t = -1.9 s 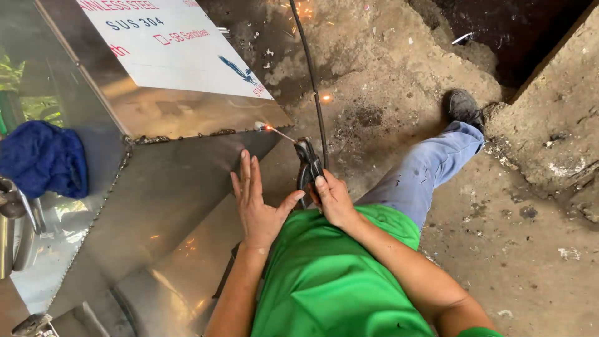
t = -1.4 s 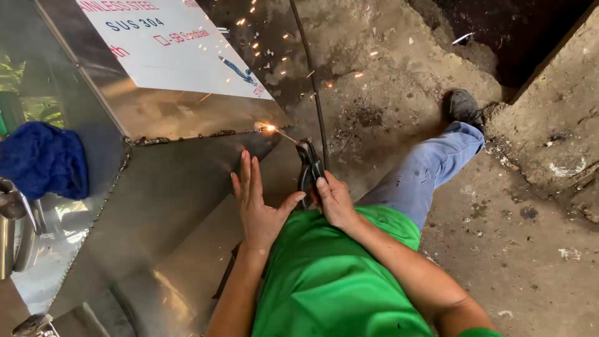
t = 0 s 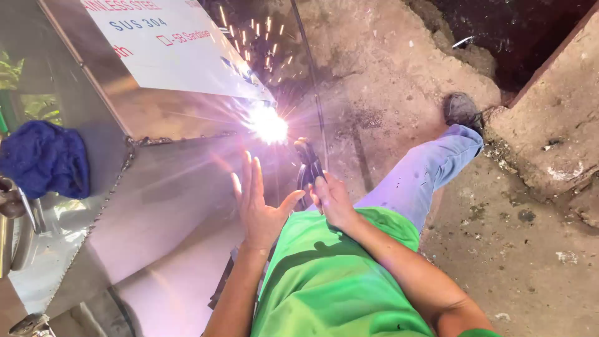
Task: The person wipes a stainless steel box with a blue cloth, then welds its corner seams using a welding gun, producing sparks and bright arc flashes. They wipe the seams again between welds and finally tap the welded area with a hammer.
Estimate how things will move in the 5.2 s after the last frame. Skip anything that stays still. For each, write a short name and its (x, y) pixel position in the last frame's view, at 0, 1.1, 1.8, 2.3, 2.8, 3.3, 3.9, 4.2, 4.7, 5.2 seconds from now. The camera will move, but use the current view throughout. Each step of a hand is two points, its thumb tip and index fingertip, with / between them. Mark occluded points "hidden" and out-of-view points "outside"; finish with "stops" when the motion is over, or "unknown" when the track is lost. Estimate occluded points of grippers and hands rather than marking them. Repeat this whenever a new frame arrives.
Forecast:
blue cloth: (46, 159) (258, 119) (270, 108) (248, 117) (255, 111) (253, 122) (280, 120) (271, 125) (272, 119) (204, 121)
black welding electrode holder: (310, 168) (440, 69) (474, 112) (455, 42) (494, 17) (475, 15) (463, 18) (460, 16) (452, 20) (452, 24)
left hand: (303, 195)/(253, 157) (284, 151)/(277, 117) (303, 137)/(296, 126) (285, 141)/(274, 128) (293, 129)/(281, 123) (293, 142)/(280, 134) (313, 136)/(304, 129) (303, 142)/(293, 133) (304, 140)/(295, 129) (250, 151)/(237, 138)
right hand: (318, 180)/(311, 189) (456, 73)/(443, 114) (494, 119)/(462, 150) (474, 42)/(449, 85) (512, 14)/(480, 67) (493, 15)/(465, 65) (486, 18)/(461, 63) (478, 15)/(460, 63) (471, 21)/(456, 65) (466, 24)/(448, 65)

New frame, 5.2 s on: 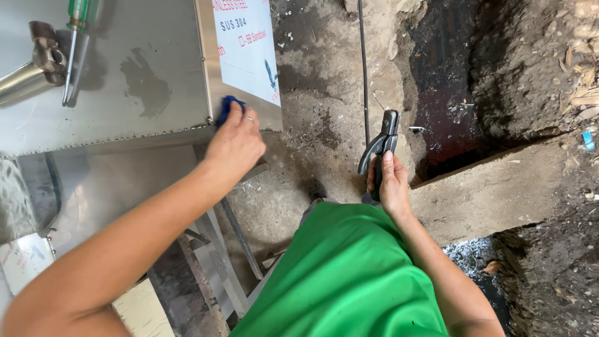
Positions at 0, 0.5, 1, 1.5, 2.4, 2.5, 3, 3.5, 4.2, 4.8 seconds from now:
blue cloth: (227, 107) (282, 131) (176, 105) (167, 96) (140, 91) stops
black welding electrode holder: (385, 147) (401, 161) (364, 146) (311, 183) (307, 190) (313, 190) (330, 173) (314, 133) (295, 129) (293, 138)
left hand: (246, 144)/(243, 130) (296, 150)/(293, 146) (202, 138)/(205, 120) (171, 96)/(168, 81) (268, 191)/(259, 173) (289, 204)/(284, 194) (308, 231)/(302, 216) (276, 166)/(221, 140) (284, 158)/(242, 135) (279, 166)/(244, 140)
right hand: (389, 153)/(373, 164) (404, 170)/(387, 178) (368, 154)/(358, 163) (318, 191)/(308, 190) (310, 200)/(301, 198) (318, 198)/(310, 197) (332, 181)/(323, 183) (315, 144)/(311, 139) (297, 139)/(297, 133) (293, 149)/(292, 144)

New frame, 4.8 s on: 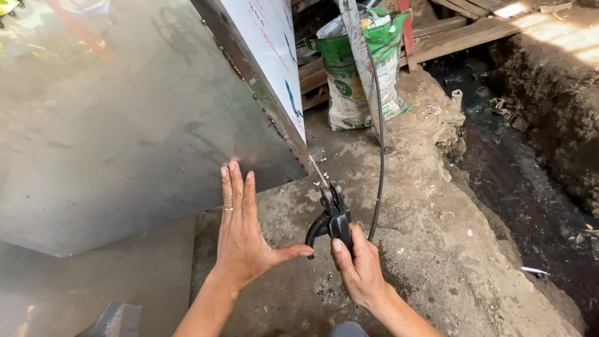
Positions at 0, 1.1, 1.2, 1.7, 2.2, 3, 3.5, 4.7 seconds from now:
black welding electrode holder: (337, 220) (327, 225) stops
left hand: (309, 254)/(245, 172) (304, 266)/(240, 182) (303, 266)/(241, 181) (303, 264)/(239, 182) stops

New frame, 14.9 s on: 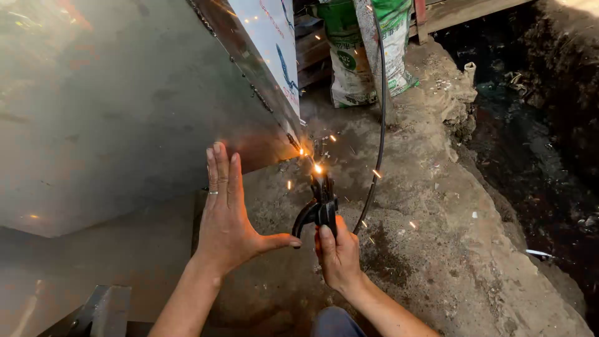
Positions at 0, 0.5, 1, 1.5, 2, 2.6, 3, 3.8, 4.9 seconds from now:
blue cloth: hidden hidden hidden hidden outside outside (314, 173) (296, 154) (294, 129)
black welding electrode holder: (323, 205) (319, 205) (320, 206) (358, 189) (410, 168) outside outside outside outside
left hand: (298, 246)/(230, 156) (296, 245)/(229, 155) (296, 245)/(230, 154) (298, 205)/(237, 149) outside (258, 26)/outside (331, 196)/(340, 169) (319, 180)/(323, 166) (313, 160)/(313, 150)
right hand: (324, 225)/(317, 226) (320, 225)/(320, 232) (321, 224)/(317, 226) (358, 210)/(346, 216) (413, 184)/(397, 197) outside/(575, 25) outside/(594, 3) outside outside

